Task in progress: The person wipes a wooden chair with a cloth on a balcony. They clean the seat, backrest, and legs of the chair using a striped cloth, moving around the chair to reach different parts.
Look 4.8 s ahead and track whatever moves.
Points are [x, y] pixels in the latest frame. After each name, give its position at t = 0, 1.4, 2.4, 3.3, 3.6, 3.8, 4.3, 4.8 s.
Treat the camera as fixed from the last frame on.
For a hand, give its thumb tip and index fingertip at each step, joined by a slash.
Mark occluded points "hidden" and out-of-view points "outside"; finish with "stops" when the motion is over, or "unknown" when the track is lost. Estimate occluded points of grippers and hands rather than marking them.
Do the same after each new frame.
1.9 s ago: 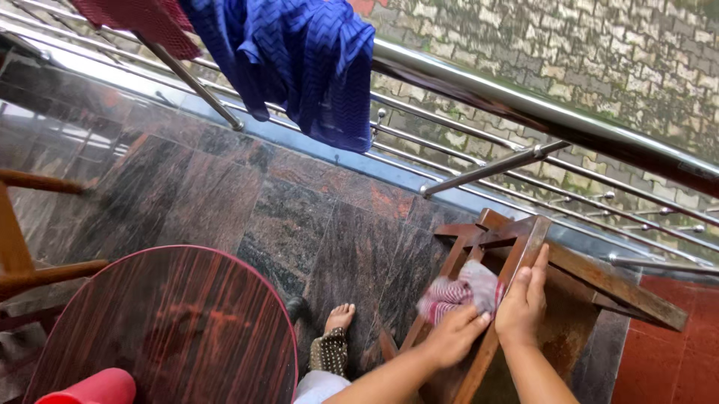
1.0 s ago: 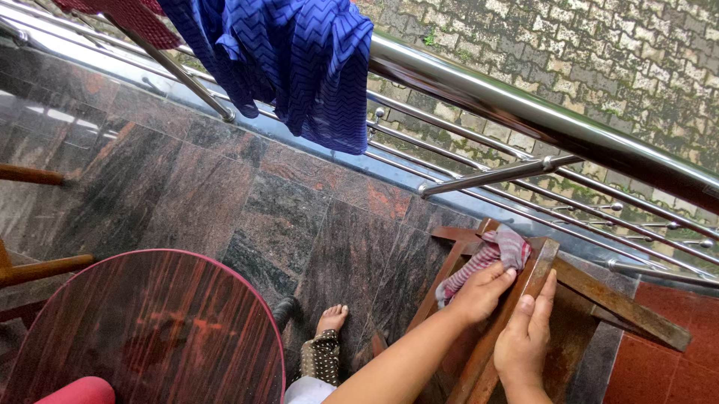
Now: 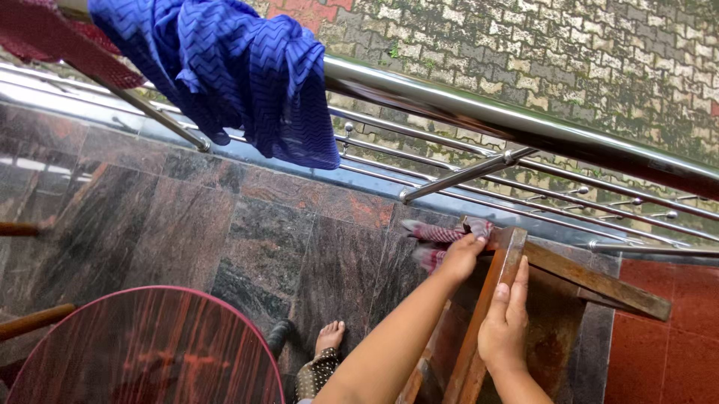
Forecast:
red and white striped cloth: [447, 239] outside outside [368, 384] outside outside outside outside
left hand: [486, 236]/[493, 233] outside outside [407, 389]/[408, 385] outside/[419, 403] outside outside outside
right hand: [502, 284]/[526, 256] outside/[357, 393] outside outside outside outside outside [361, 367]/[351, 335]

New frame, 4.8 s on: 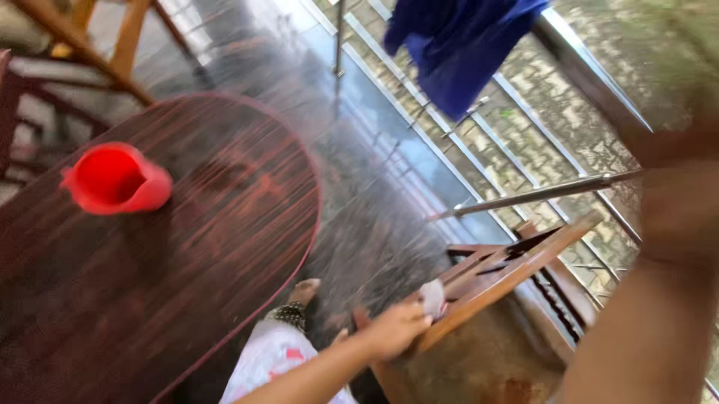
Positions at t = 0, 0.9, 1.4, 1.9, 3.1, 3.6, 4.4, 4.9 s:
red and white striped cloth: [431, 299] [439, 279] [432, 274] [479, 256] [502, 240] [543, 175] [571, 228] [550, 229]
left hand: [435, 320]/[442, 310] [456, 299]/[454, 305] [464, 298]/[460, 307] [499, 294]/[503, 305] [494, 228]/[507, 231] [519, 159]/[526, 157] [484, 306]/[487, 251] [494, 307]/[492, 229]
right hand: [471, 210]/[472, 190] [511, 211]/[528, 211] [521, 206]/[528, 207] [532, 199]/[531, 199] [592, 221]/[616, 205] [574, 190]/[547, 174] [520, 239]/[537, 228] [510, 247]/[527, 240]

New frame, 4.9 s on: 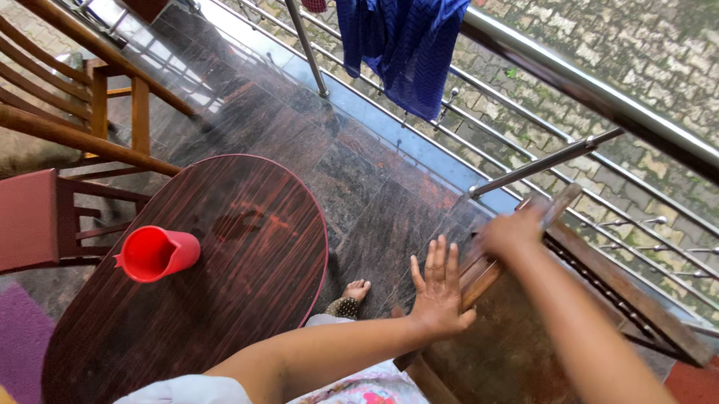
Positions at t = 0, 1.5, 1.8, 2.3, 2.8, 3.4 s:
red and white striped cloth: [508, 224] [525, 347] [532, 400] outside stops
left hand: [473, 310]/[447, 244] [469, 303]/[497, 267] [488, 339]/[520, 314] [542, 385]/[568, 340] outside/[583, 361] outside/[558, 375]
right hand: [482, 248]/[498, 235] [512, 346]/[531, 334] [501, 399]/[532, 381] [535, 386]/[592, 358] [541, 391]/[609, 366] outside

